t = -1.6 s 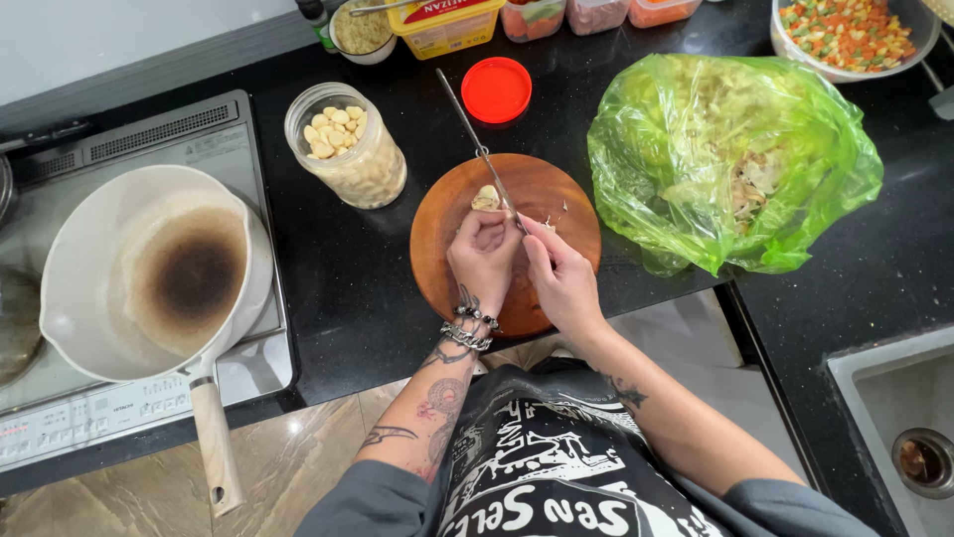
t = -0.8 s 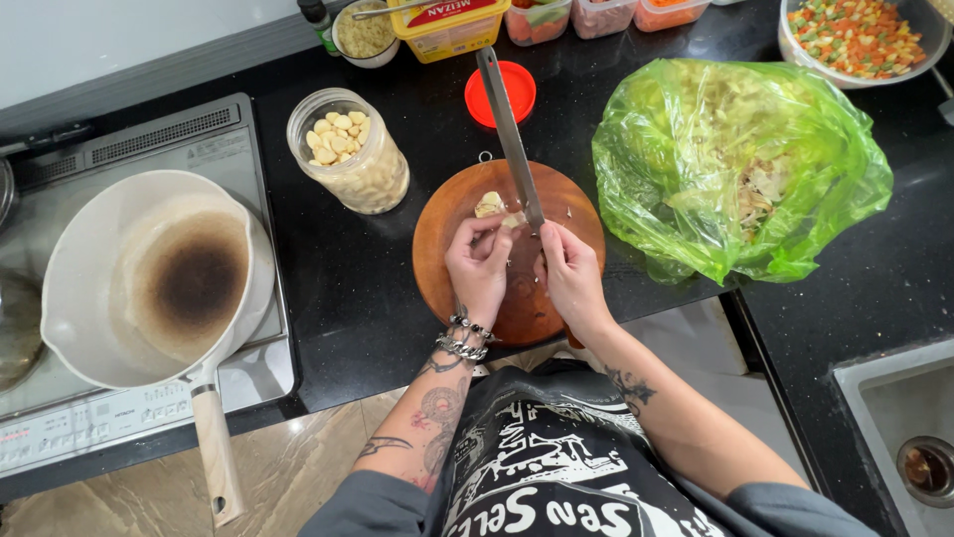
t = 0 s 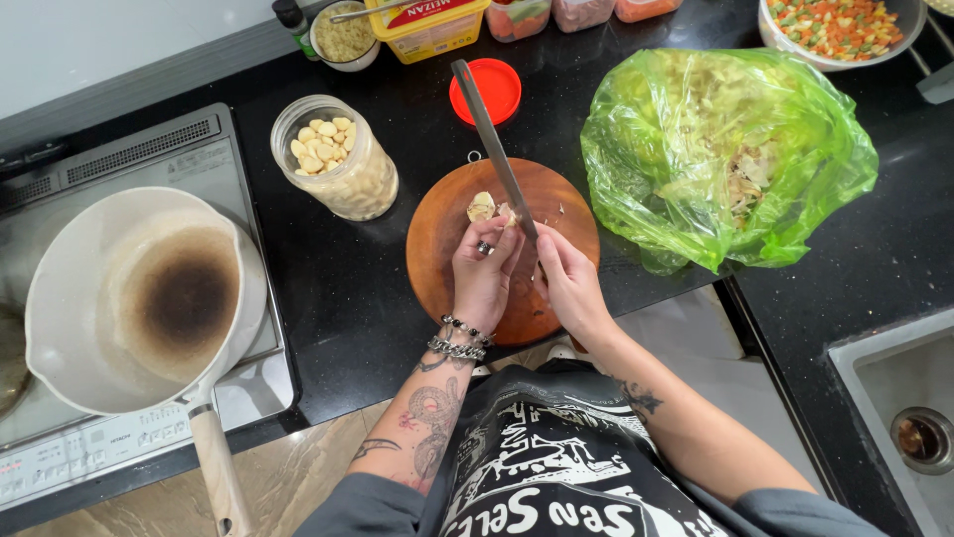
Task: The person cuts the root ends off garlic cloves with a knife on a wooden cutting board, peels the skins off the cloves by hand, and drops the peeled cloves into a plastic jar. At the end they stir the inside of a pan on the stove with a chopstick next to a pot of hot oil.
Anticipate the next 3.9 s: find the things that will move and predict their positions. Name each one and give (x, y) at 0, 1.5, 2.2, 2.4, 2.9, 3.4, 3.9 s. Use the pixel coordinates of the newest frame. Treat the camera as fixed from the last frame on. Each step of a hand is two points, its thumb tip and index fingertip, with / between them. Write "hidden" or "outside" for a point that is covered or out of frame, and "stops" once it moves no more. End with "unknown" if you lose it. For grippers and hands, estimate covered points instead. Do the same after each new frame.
kitchen knife with wooden handle: (505, 173) (525, 172) (496, 196) (496, 189) (490, 187) (515, 175) (516, 171)
garlic clove: (507, 215) (512, 224) (511, 228) (511, 225) (513, 226) (518, 232) (496, 239)
right hand: (542, 239)/(522, 223) (553, 228)/(530, 222) (547, 254)/(533, 230) (552, 250)/(534, 230) (543, 249)/(534, 222) (553, 231)/(535, 220) (546, 219)/(543, 206)

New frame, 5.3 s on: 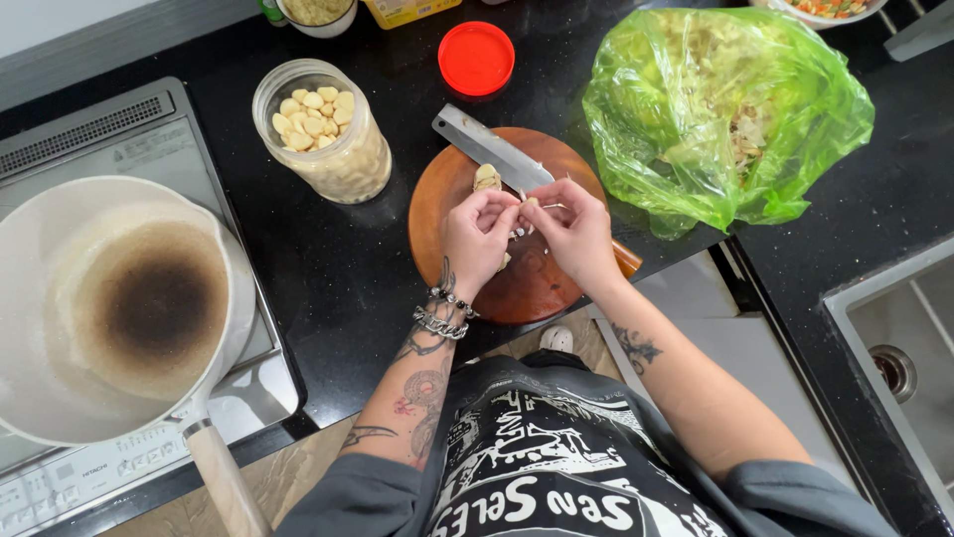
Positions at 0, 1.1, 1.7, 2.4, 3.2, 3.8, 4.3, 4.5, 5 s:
garlic clove: (523, 204) (530, 215) (526, 214) (525, 203) (522, 201) (541, 185) (595, 175) (660, 150) (767, 160)
papery garlic skin: hidden hidden hidden (505, 188) (494, 199) (507, 199) (523, 171) (622, 121) hidden
left hand: (518, 205)/(520, 204) (525, 207)/(525, 212) (511, 201)/(512, 210) (507, 203)/(513, 197) (508, 207)/(506, 199) (502, 203)/(502, 199) (521, 178)/(511, 170) (622, 121)/(596, 120) (719, 128)/(714, 110)
right hand: (526, 205)/(529, 200) (531, 224)/(539, 209) (525, 220)/(537, 211) (535, 211)/(535, 198) (531, 212)/(535, 199) (550, 195)/(550, 186) (606, 172)/(590, 171) (669, 151)/(653, 144) (770, 155)/(762, 147)

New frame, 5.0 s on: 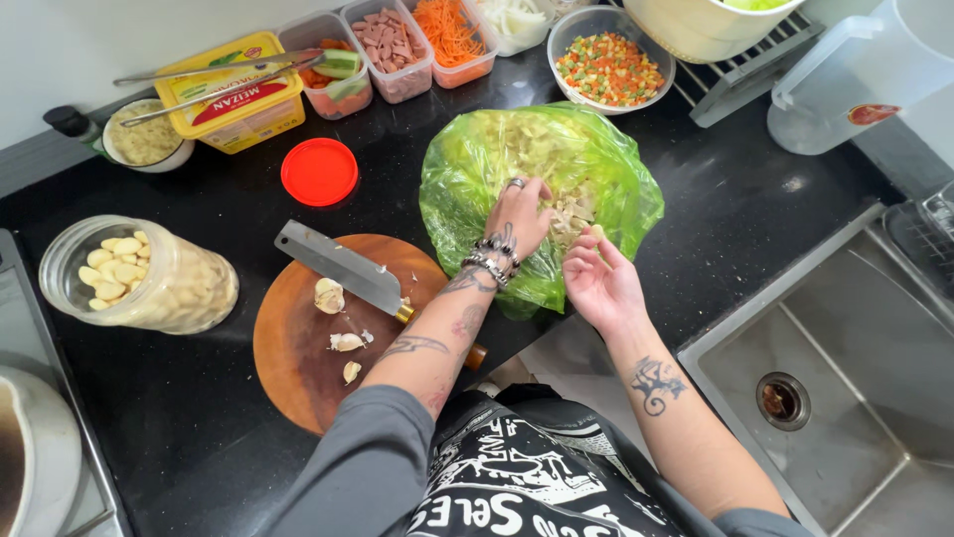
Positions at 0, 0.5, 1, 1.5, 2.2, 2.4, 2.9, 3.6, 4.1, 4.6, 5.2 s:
garlic clove: (598, 233) (584, 231) (584, 230) (582, 235) (596, 241) (597, 242) (587, 234) (595, 235) (594, 236) (536, 244) (141, 247)
left hand: (554, 207)/(547, 192) (580, 233)/(573, 226) (580, 226)/(571, 225) (581, 228)/(573, 228) (566, 231)/(556, 232) (558, 238)/(560, 235) (582, 228)/(574, 227) (588, 223)/(577, 226) (560, 232)/(571, 231) (518, 226)/(514, 219) (308, 384)/(307, 379)
right hand: (601, 228)/(589, 223) (598, 227)/(577, 225) (597, 226)/(574, 225) (597, 231)/(576, 232) (607, 242)/(590, 245) (608, 243)/(590, 243) (600, 235)/(579, 236) (611, 237)/(591, 235) (602, 243)/(606, 235) (539, 251)/(550, 227) (138, 251)/(120, 222)

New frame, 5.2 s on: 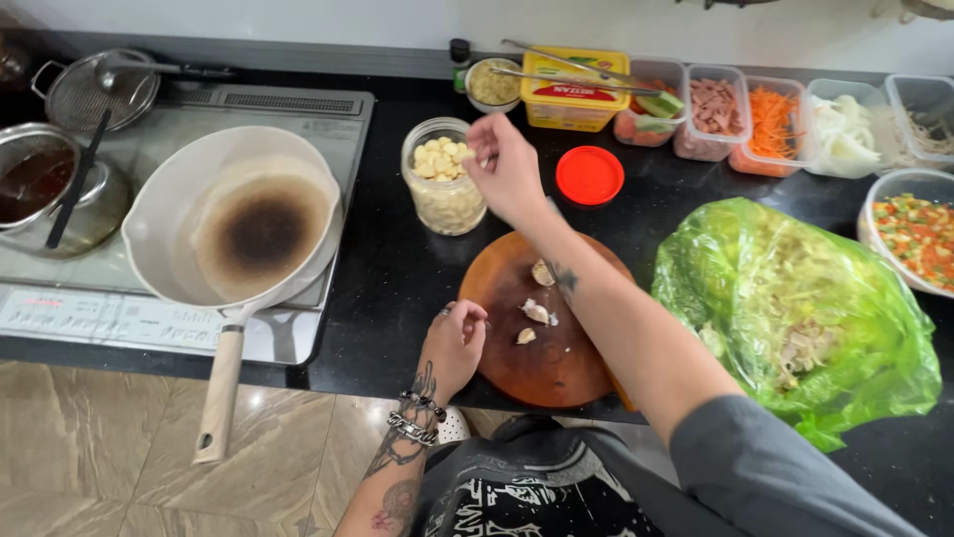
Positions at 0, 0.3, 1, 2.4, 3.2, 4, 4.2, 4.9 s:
kitchen knife with wooden handle: hidden hidden (582, 283) (587, 302) (579, 286) (586, 286) stops
garlic clove: (535, 312) (535, 312) (538, 312) (577, 316) (574, 313) (574, 316) (576, 318) (573, 291)
left hand: (480, 321)/(481, 318) (472, 332)/(472, 328) (535, 317)/(543, 300) (565, 315)/(562, 311) (560, 320)/(566, 322) (571, 320)/(573, 309) (574, 314)/(573, 311) (569, 284)/(569, 285)
right hand: (462, 156)/(470, 132) (493, 173)/(497, 166) (589, 355)/(613, 337) (588, 354)/(598, 360) (581, 349)/(597, 350) (583, 344)/(595, 338) (583, 340)/(594, 340) (578, 337)/(590, 340)

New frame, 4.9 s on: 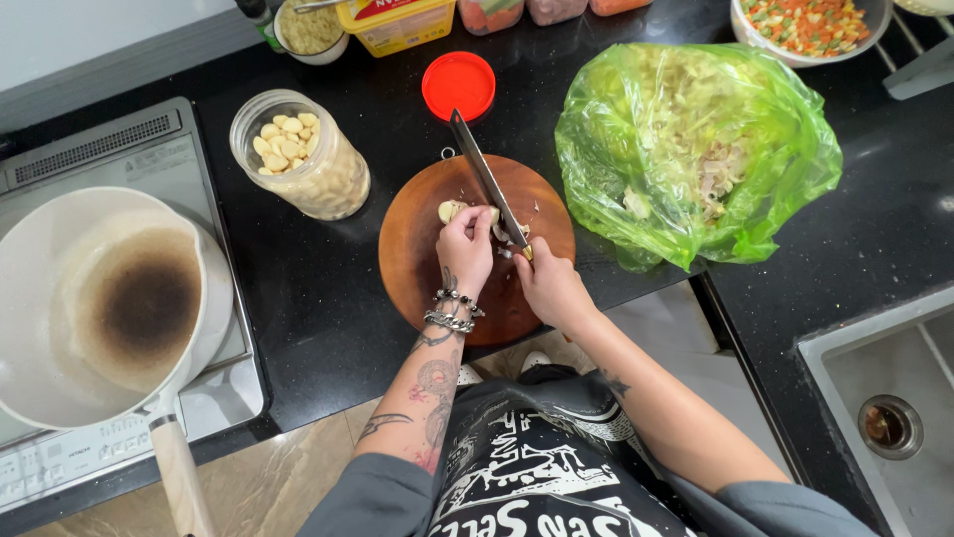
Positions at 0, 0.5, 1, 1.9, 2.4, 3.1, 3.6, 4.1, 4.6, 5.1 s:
kitchen knife with wooden handle: (498, 203) (514, 189) stops
garlic clove: (492, 216) (482, 213) (427, 226) (455, 236) (459, 245) (463, 246) (460, 243) (466, 245) (533, 214) (690, 189)
left hand: (488, 210)/(489, 211) (478, 202)/(484, 198) (410, 228)/(428, 219) (440, 233)/(457, 225) (454, 244)/(464, 232) (456, 243)/(468, 231) (456, 244)/(464, 233) (452, 241)/(469, 233) (521, 203)/(544, 201) (684, 175)/(694, 179)
right hand: (518, 257)/(531, 253) (526, 241)/(529, 258) (544, 246)/(562, 226) (502, 230)/(497, 229) (464, 246)/(467, 238) (471, 249)/(476, 244) (469, 249)/(476, 246) (491, 247)/(488, 253) (590, 219)/(590, 213) (726, 183)/(736, 175)

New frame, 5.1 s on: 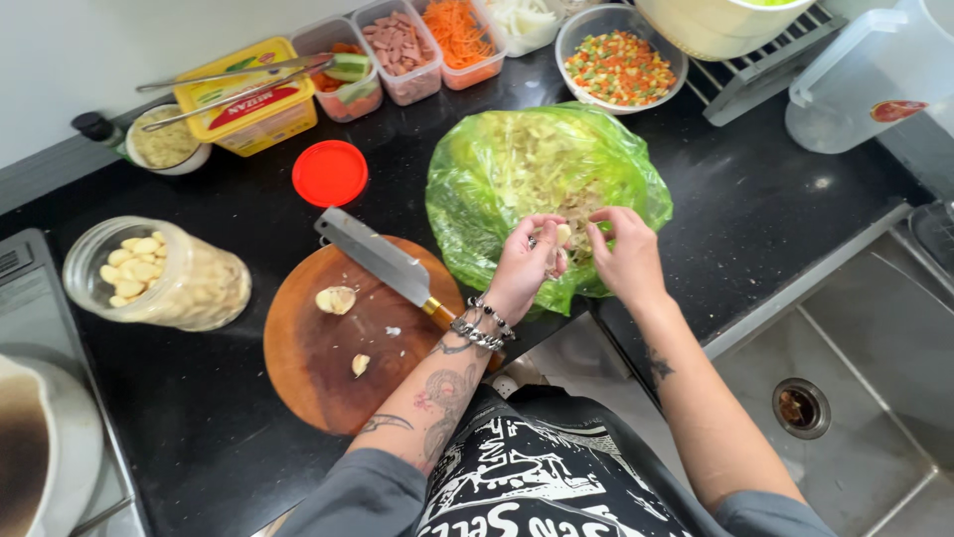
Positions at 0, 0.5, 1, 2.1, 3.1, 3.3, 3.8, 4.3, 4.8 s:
kitchen knife with wooden handle: (398, 270) (398, 270) (398, 270) (398, 270) (398, 270) (398, 270) (388, 261) (403, 267) (321, 334)
garlic clove: (562, 234) (573, 225) (578, 219) (570, 217) (565, 218) (555, 217) (397, 285) (339, 331) (361, 303)
left hand: (552, 222)/(564, 224) (563, 218)/(573, 218) (568, 213)/(576, 213) (558, 206)/(566, 210) (546, 212)/(559, 211) (539, 214)/(546, 209) (391, 291)/(392, 277) (335, 341)/(330, 328) (358, 318)/(353, 302)
right hand: (591, 224)/(597, 216) (586, 228)/(585, 223) (591, 219)/(589, 219) (581, 223)/(580, 223) (573, 231)/(588, 216) (561, 220)/(570, 213) (424, 301)/(428, 276) (432, 312)/(442, 280) (378, 361)/(371, 292)

